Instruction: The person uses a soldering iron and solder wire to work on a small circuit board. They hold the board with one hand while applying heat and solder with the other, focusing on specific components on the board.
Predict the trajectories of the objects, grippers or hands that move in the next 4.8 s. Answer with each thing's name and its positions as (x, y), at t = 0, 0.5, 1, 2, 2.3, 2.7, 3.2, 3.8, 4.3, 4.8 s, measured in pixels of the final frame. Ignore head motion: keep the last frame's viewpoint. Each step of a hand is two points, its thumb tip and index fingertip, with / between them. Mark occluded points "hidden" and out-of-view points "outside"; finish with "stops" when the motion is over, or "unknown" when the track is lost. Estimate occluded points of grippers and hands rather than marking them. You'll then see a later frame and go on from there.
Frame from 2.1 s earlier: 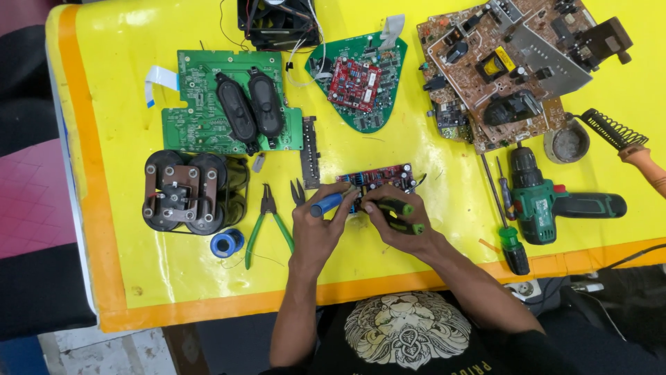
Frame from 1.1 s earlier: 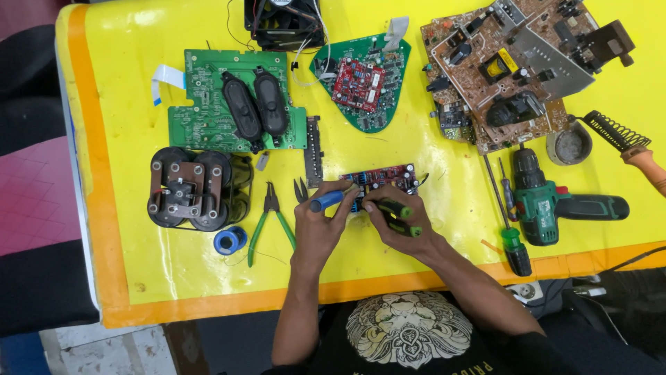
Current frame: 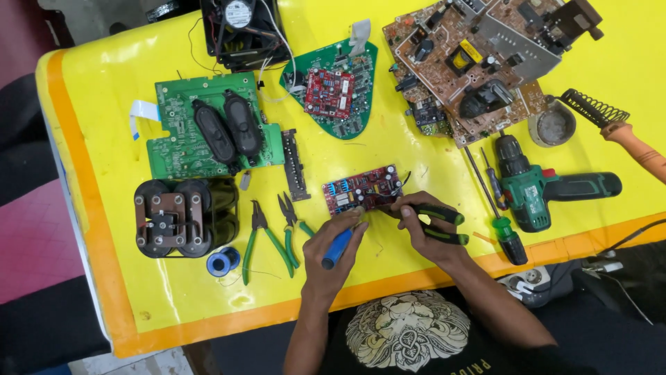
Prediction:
blue-handled hand tool: (340, 243) (363, 246) (356, 253) (357, 254) (356, 252) (357, 255) (354, 257) (360, 259) stops
black and green pliers: (425, 219) (444, 217) (434, 224) (435, 225) (436, 227) (434, 227) (434, 229) (437, 233) stops
left hand: (368, 228)/(362, 221) (383, 235)/(380, 222) (378, 230)/(371, 224) (379, 229)/(371, 226) (379, 230)/(372, 225) (379, 228)/(372, 225) (376, 229)/(369, 227) (380, 232)/(373, 230) stops
right hand: (407, 205)/(395, 206) (422, 202)/(411, 202) (413, 204)/(403, 201) (412, 205)/(405, 203) (414, 210)/(407, 207) (412, 206)/(406, 202) (412, 209)/(403, 209) (413, 213)/(406, 208) stops

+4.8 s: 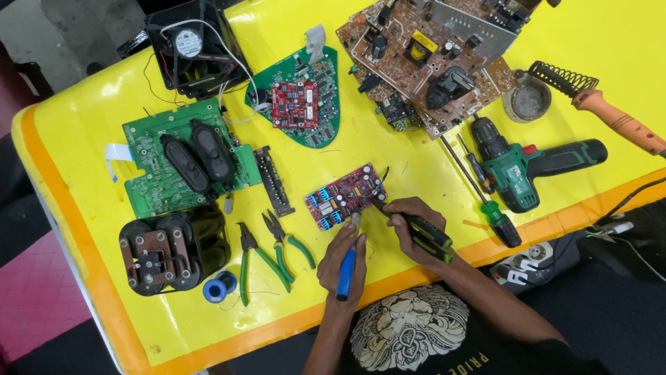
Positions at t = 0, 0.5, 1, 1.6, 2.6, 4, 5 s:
blue-handled hand tool: (348, 268) (345, 270) (343, 269) (328, 250) (310, 217) (317, 229) (319, 230)
black and green pliers: (419, 231) (411, 230) (418, 230) (404, 206) (402, 198) (408, 201) (409, 198)
left hand: (365, 236)/(356, 237) (363, 239)/(355, 238) (360, 240)/(352, 239) (347, 221)/(339, 218) (336, 202)/(331, 196) (343, 208)/(338, 202) (347, 208)/(339, 202)
right hand: (393, 213)/(387, 208) (383, 216)/(381, 210) (392, 216)/(387, 213) (380, 192)/(371, 188) (378, 183)/(371, 184) (386, 185)/(379, 186) (388, 184)/(380, 184)

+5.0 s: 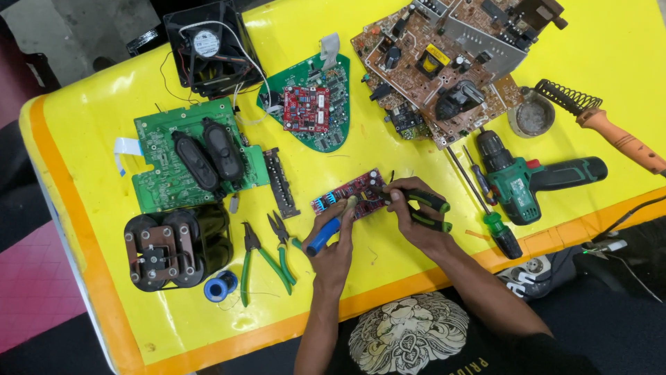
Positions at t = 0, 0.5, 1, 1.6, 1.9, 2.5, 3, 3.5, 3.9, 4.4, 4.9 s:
blue-handled hand tool: (327, 232) (323, 233) (329, 232) (346, 227) (345, 227) (341, 227) (337, 228) (317, 243) (317, 241) (330, 233) (327, 225)
black and green pliers: (416, 205) (411, 206) (414, 204) (434, 198) (427, 189) (428, 185) (422, 191) (433, 203) (398, 211) stops
left hand: (355, 212)/(348, 205) (349, 213)/(344, 205) (354, 214)/(347, 207) (372, 208)/(366, 201) (370, 209)/(365, 201) (367, 208)/(360, 201) (362, 209)/(356, 200) (343, 220)/(335, 213) (345, 219)/(338, 213) (353, 214)/(345, 207) (350, 207)/(342, 200)
right hand: (395, 190)/(388, 190) (390, 192)/(383, 192) (390, 191)/(382, 192) (414, 182)/(405, 183) (404, 177)/(397, 180) (407, 173)/(397, 176) (402, 175)/(392, 178) (412, 184)/(403, 185) (373, 194)/(365, 193) stops

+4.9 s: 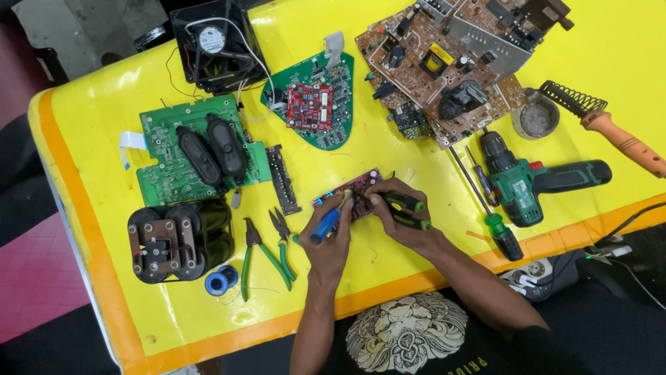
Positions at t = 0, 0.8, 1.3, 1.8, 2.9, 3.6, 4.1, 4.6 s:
blue-handled hand tool: (328, 223) (323, 201) (319, 217) (344, 246) (337, 251) (327, 235) (337, 235) (339, 241)
black and green pliers: (398, 208) (391, 211) (399, 216) (406, 228) (412, 220) (405, 213) (429, 210) (424, 223)
left hand: (351, 205)/(344, 198) (348, 197)/(343, 193) (346, 207)/(342, 201) (365, 228)/(359, 223) (361, 233)/(357, 225) (355, 222)/(350, 215) (362, 219)/(358, 212) (362, 222)/(356, 216)
right hand: (374, 193)/(367, 193) (368, 195)/(360, 195) (376, 204)/(369, 203) (380, 211)/(374, 210) (388, 203)/(380, 203) (382, 201)/(374, 201) (409, 195)/(399, 199) (400, 205)/(392, 205)

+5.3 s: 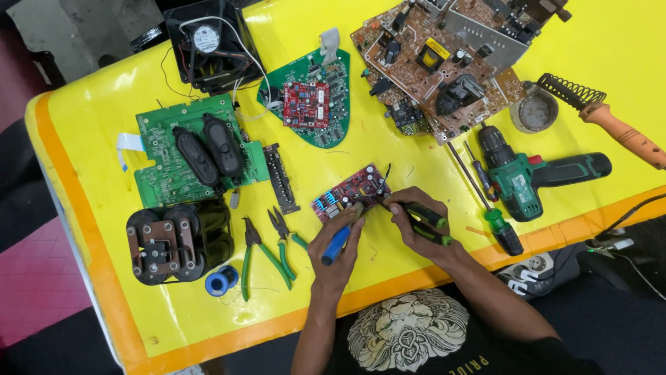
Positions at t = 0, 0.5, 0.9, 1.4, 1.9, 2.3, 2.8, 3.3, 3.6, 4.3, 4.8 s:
small red circuit board: (352, 194) (350, 198) (346, 199) (345, 201) (339, 203) (340, 203) (343, 202) stops
blue-handled hand tool: (338, 241) (308, 257) (310, 258) (312, 251) (306, 232) (310, 215) (313, 225) (313, 227) (309, 228) (319, 243) (320, 244)
black and green pliers: (419, 220) (426, 214) (395, 204) (452, 208) (424, 209) (391, 199) (386, 206) (391, 210) (392, 211) (404, 215) (403, 215)
left hand: (362, 221)/(356, 216) (336, 232)/(329, 227) (336, 229)/(330, 224) (335, 227)/(327, 221) (333, 217)/(326, 208) (334, 204)/(327, 198) (336, 211)/(329, 203) (334, 212)/(329, 203) (332, 211)/(325, 207) (336, 225)/(326, 216) (339, 224)/(326, 216)
right hand: (395, 201)/(389, 202) (401, 196)/(391, 199) (369, 192)/(361, 192) (428, 189)/(419, 189) (395, 195)/(385, 196) (365, 187)/(357, 190) (359, 194)/(355, 193) (367, 193)/(360, 193) (368, 195)/(361, 198) (386, 202)/(375, 195) (383, 200)/(371, 195)

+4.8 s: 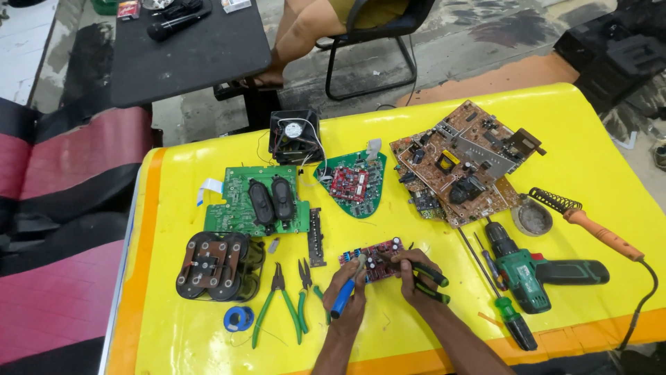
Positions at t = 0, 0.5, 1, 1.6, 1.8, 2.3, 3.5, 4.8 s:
blue-handled hand tool: (344, 293) (348, 296) (349, 299) (351, 298) (346, 299) (338, 295) (338, 296) (327, 301)
left hand: (364, 277)/(354, 267) (368, 273)/(359, 272) (369, 275)/(360, 275) (368, 273)/(361, 274) (364, 274)/(357, 274) (359, 271)/(351, 268) (360, 273)/(353, 270) (347, 275)/(341, 276)
right hand: (406, 260)/(395, 258) (409, 258)/(398, 256) (400, 254)/(393, 253) (407, 254)/(399, 252) (406, 255)/(398, 253) (404, 258)/(394, 258) (408, 252)/(402, 251) (393, 256)/(387, 256)

